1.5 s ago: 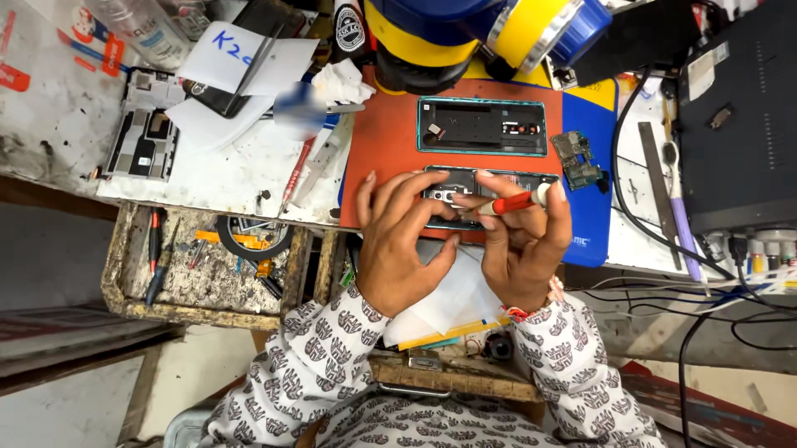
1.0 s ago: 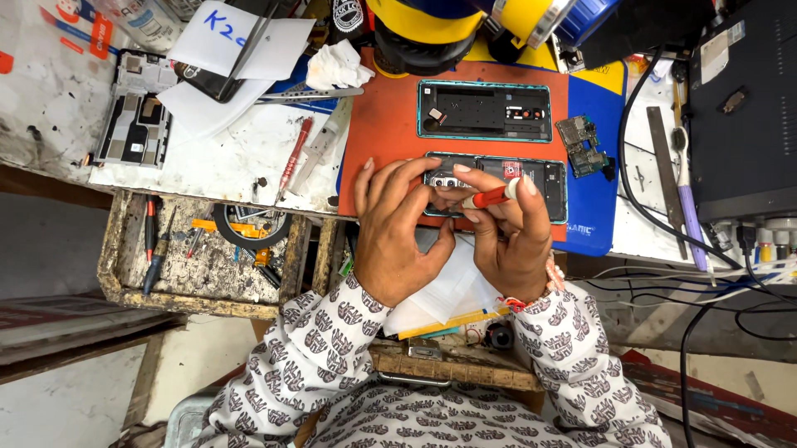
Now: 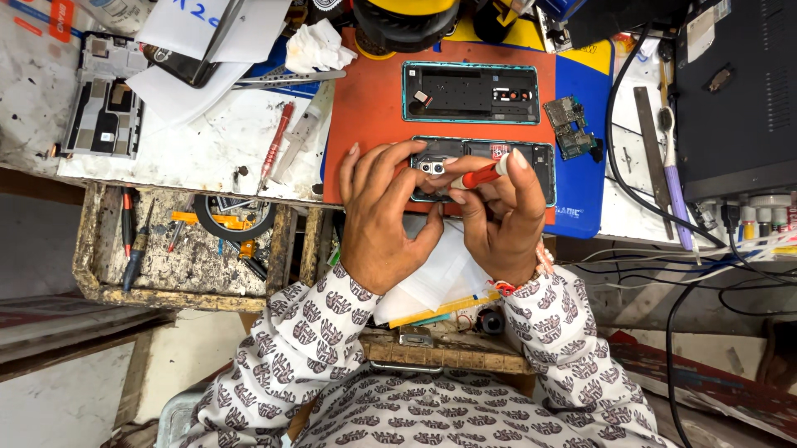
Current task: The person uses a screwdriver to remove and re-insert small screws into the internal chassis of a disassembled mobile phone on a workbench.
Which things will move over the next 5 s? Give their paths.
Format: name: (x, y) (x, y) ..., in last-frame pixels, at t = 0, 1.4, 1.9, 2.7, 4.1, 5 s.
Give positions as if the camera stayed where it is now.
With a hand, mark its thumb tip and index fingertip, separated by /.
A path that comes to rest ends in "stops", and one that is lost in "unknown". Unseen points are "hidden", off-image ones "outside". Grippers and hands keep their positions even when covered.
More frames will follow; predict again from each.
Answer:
red and white precision screwdriver: (477, 177) (487, 180) (466, 176) (472, 190) (596, 271) (660, 182)
left hand: (436, 213)/(425, 185) (442, 219)/(439, 172) (377, 181)/(379, 172) (435, 214)/(443, 191) (499, 74)/(492, 62) (551, 196)/(536, 193)
right hand: (459, 189)/(507, 159) (483, 213)/(495, 191) (469, 223)/(490, 194) (454, 206)/(490, 185) (552, 252)/(559, 237) (629, 182)/(746, 174)

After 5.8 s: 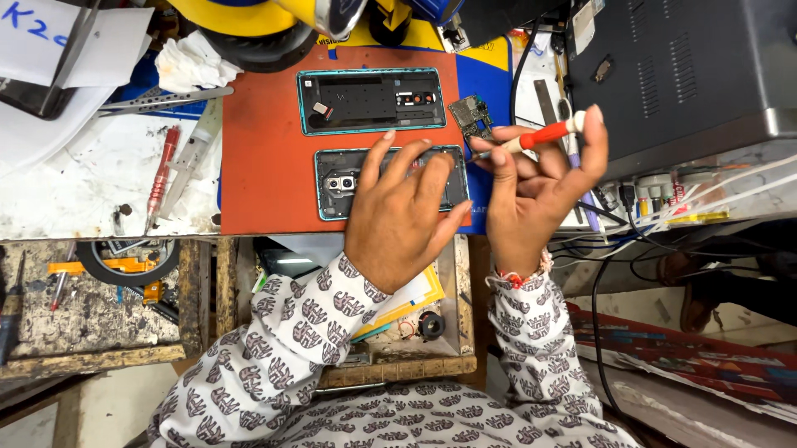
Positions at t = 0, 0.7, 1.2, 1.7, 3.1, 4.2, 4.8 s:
red and white precision screwdriver: (532, 139) (513, 140) (526, 151) (530, 142) (512, 137) (493, 137) (520, 152)
left hand: (467, 208)/(449, 158) (464, 213)/(453, 174) (445, 186)/(447, 169) (462, 197)/(465, 188) (466, 212)/(447, 170) (464, 216)/(443, 216) (480, 236)/(464, 225)
right hand: (504, 146)/(591, 123) (482, 152)/(553, 119) (491, 156)/(583, 132) (517, 150)/(586, 106) (486, 149)/(563, 115) (471, 151)/(522, 114) (494, 168)/(549, 136)

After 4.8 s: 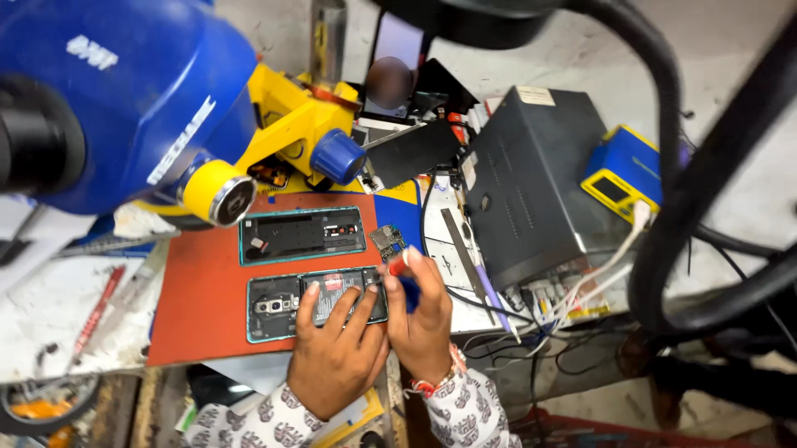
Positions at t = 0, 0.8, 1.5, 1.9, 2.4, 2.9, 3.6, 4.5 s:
red and white precision screwdriver: (396, 266) (389, 251) (393, 260) (395, 252) (387, 261) (422, 261) (408, 322) (403, 323)
left hand: (386, 335)/(371, 327) (376, 328)/(365, 317) (257, 227)/(252, 215) (264, 221)/(267, 211) (272, 219)/(260, 215) (307, 315)/(307, 307) (334, 362)/(332, 353) (330, 357)/(330, 347)
right hand: (384, 278)/(407, 255) (378, 263)/(406, 237) (376, 266)/(410, 238) (384, 265)/(412, 236) (383, 274)/(409, 242) (397, 281)/(469, 237) (377, 341)/(455, 294) (373, 334)/(458, 303)

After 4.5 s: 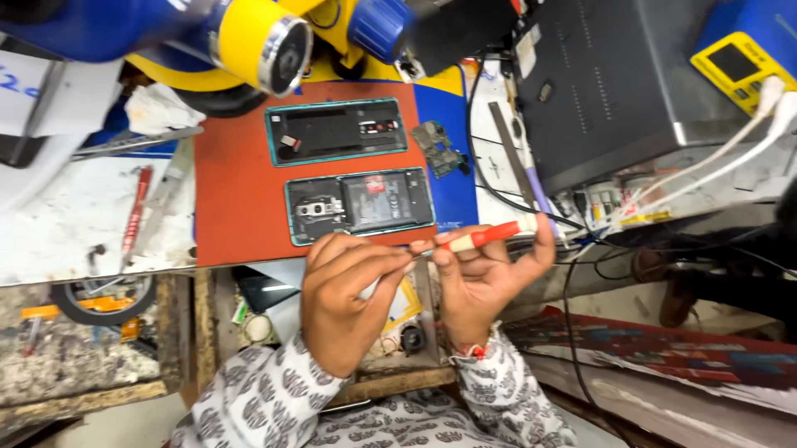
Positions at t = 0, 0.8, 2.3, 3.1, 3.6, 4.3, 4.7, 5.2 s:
red and white precision screwdriver: (478, 239) (473, 166) (452, 195) (459, 194) (445, 191) (463, 192) (484, 183) (482, 193)
left hand: (406, 270)/(406, 261) (414, 252)/(414, 224) (412, 264)/(416, 233) (408, 264)/(415, 237) (401, 255)/(399, 224) (313, 132)/(308, 121) (329, 119)/(314, 109) (319, 166)/(328, 155)
right hand: (445, 250)/(542, 220) (445, 183)/(511, 139) (443, 206)/(473, 185) (442, 202)/(482, 177) (434, 205)/(467, 175) (445, 208)/(498, 167) (458, 200)/(520, 167) (461, 205)/(535, 170)

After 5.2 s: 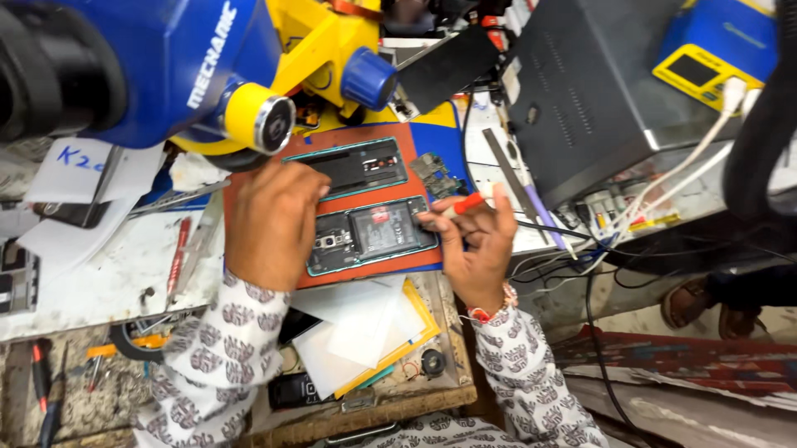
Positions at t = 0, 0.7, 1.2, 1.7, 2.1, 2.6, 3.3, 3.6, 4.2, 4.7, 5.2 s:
red and white precision screwdriver: (461, 207) (442, 304) (442, 298) (485, 275) (498, 258) (502, 234) (431, 193) (427, 196) (418, 199) (422, 192) (412, 192)
left hand: (315, 197)/(322, 187) (388, 321)/(386, 307) (387, 318)/(385, 306) (427, 303)/(416, 280) (438, 316)/(424, 262) (435, 313)/(426, 255) (429, 310)/(422, 257) (427, 309)/(420, 256) (423, 309)/(414, 256) (424, 310)/(419, 260) (423, 313)/(423, 267)
right hand: (445, 219)/(501, 181) (425, 307)/(484, 292) (418, 306)/(476, 281) (445, 276)/(534, 264) (456, 257)/(555, 252) (458, 242)/(559, 226) (423, 207)/(451, 176) (423, 210)/(442, 181) (419, 211)/(432, 184) (419, 201)/(435, 177) (422, 198)/(419, 174)

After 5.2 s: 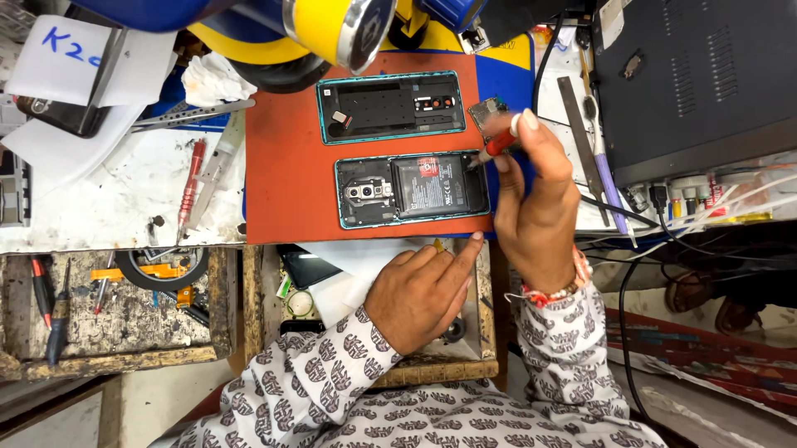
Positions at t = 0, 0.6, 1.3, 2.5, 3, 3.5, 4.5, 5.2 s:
red and white precision screwdriver: (498, 144) (514, 151) (503, 153) (513, 153) (506, 156) (505, 146) (505, 288) (486, 284)
left hand: (465, 285)/(476, 234) (467, 287)/(484, 236) (428, 256)/(418, 253) (352, 89)/(345, 71) (427, 243)/(404, 242) (424, 293)/(432, 272) (429, 293)/(429, 281) (417, 284)/(416, 273)
right hand: (501, 152)/(525, 122) (496, 157)/(541, 139) (481, 163)/(536, 130) (491, 166)/(548, 131) (486, 165)/(539, 136) (488, 160)/(541, 125) (463, 284)/(556, 277) (460, 282)/(538, 283)

